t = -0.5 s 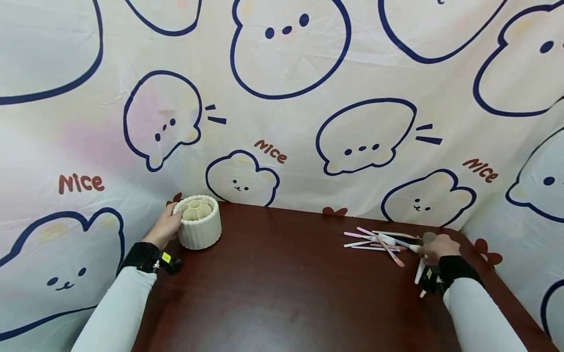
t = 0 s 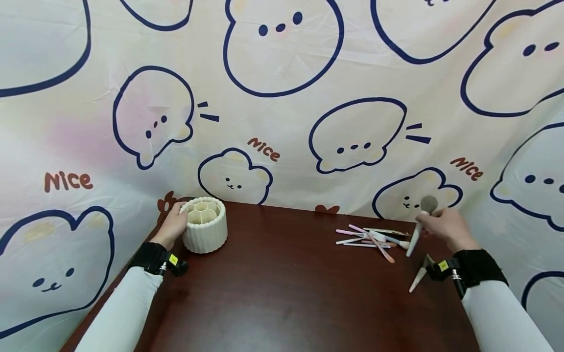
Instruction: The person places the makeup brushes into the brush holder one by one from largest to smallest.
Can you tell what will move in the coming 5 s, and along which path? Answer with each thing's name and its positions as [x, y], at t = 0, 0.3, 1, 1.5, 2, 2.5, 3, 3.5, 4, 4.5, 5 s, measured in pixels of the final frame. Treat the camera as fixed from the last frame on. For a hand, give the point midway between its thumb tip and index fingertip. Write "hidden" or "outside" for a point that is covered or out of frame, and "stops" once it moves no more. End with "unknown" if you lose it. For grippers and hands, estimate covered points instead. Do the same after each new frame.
cream ribbed brush holder: [204, 226] [226, 232] [281, 257] [289, 262] stops
large round gray powder brush: [420, 223] [409, 205] [342, 199] [303, 209] [292, 220] [286, 223] [282, 224] stops
left hand: [197, 206] [220, 212] [280, 232] [292, 235] stops
right hand: [428, 223] [417, 200] [350, 196] [309, 210] [296, 226] [293, 230] [292, 233] [295, 231] [365, 212] [430, 243] [435, 266]

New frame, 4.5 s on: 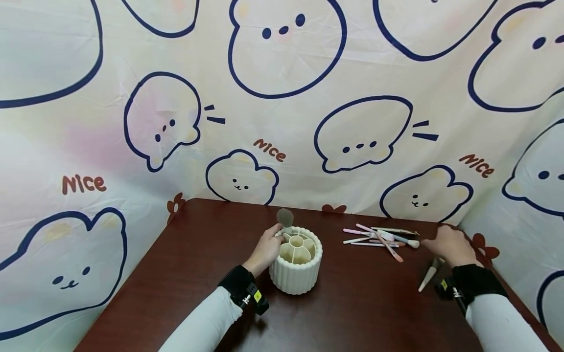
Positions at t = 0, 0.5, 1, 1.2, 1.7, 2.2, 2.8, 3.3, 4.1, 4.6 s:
angled dark brush with tapered cream handle: [431, 274] [430, 273] [441, 273] [443, 265] [393, 229] [336, 205] [301, 211] [294, 222] [290, 229] [291, 230]
right hand: [439, 242] [445, 265] [449, 262] [448, 256] [398, 223] [343, 202] [311, 213] [305, 229] [300, 235] [301, 236]

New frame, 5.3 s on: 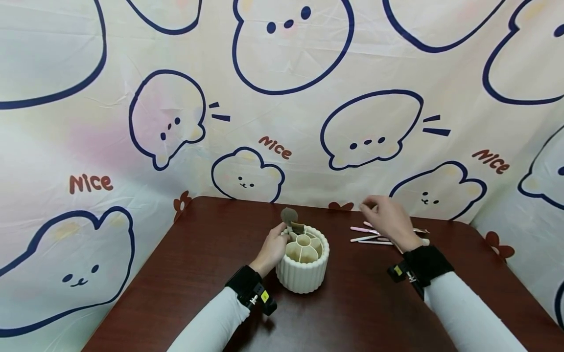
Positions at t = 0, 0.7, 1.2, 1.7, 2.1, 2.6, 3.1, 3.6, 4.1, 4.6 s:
flat metallic gold brush: [420, 231] [397, 226] [401, 228] [405, 234] [404, 226] [390, 208] [352, 201] [317, 200] [312, 200] [308, 212]
pink-handled brush with white bristles: [382, 230] [382, 230] [382, 230] [371, 242] stops
long pink brush with orange bristles: [398, 246] [398, 246] [398, 246] [400, 288] stops
thin pale blue brush: [378, 242] [378, 242] [378, 242] [382, 265] [375, 262] stops
right hand: [368, 207] [404, 224] [405, 228] [417, 239] [414, 227] [395, 208] [358, 199] [324, 196] [319, 196] [315, 215]

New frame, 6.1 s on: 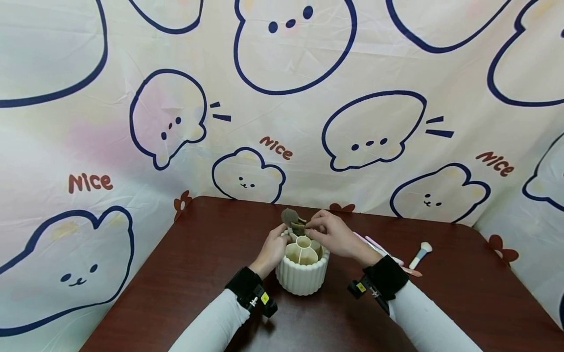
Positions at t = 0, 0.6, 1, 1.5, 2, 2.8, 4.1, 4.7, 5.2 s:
short white and blue brush: [420, 255] [420, 255] [420, 255] [419, 254] [422, 251] [384, 219] [315, 226] [311, 232] [310, 235]
right hand: [316, 230] [360, 220] [414, 234] [431, 252] [434, 248] [388, 215] [324, 232] [320, 240] [319, 244]

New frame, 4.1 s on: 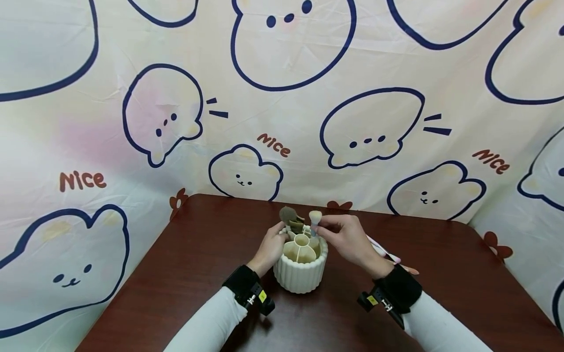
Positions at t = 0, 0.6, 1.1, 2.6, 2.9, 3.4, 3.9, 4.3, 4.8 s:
short pink brush with pink-tipped bristles: [383, 250] [383, 250] [383, 250] [383, 250] [383, 250] [379, 246] [392, 248] [409, 259] [401, 252]
right hand: [322, 230] [319, 238] [318, 242] [389, 234] [393, 248] [394, 249] [413, 246] [423, 252] [412, 249]

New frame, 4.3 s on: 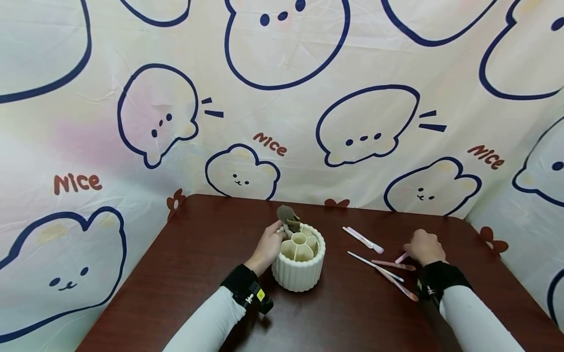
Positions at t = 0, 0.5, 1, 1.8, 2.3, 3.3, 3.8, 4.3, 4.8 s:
short pink brush with pink-tipped bristles: [405, 255] [398, 249] [366, 208] [317, 216] [311, 221] [304, 225] stops
thin white detail brush: [357, 237] [357, 237] [357, 237] [357, 237] [357, 237] [357, 237] [357, 237] [357, 237] [361, 250]
right hand: [420, 248] [409, 245] [374, 207] [326, 220] [320, 228] [328, 224] [366, 225] [372, 238] [372, 240]

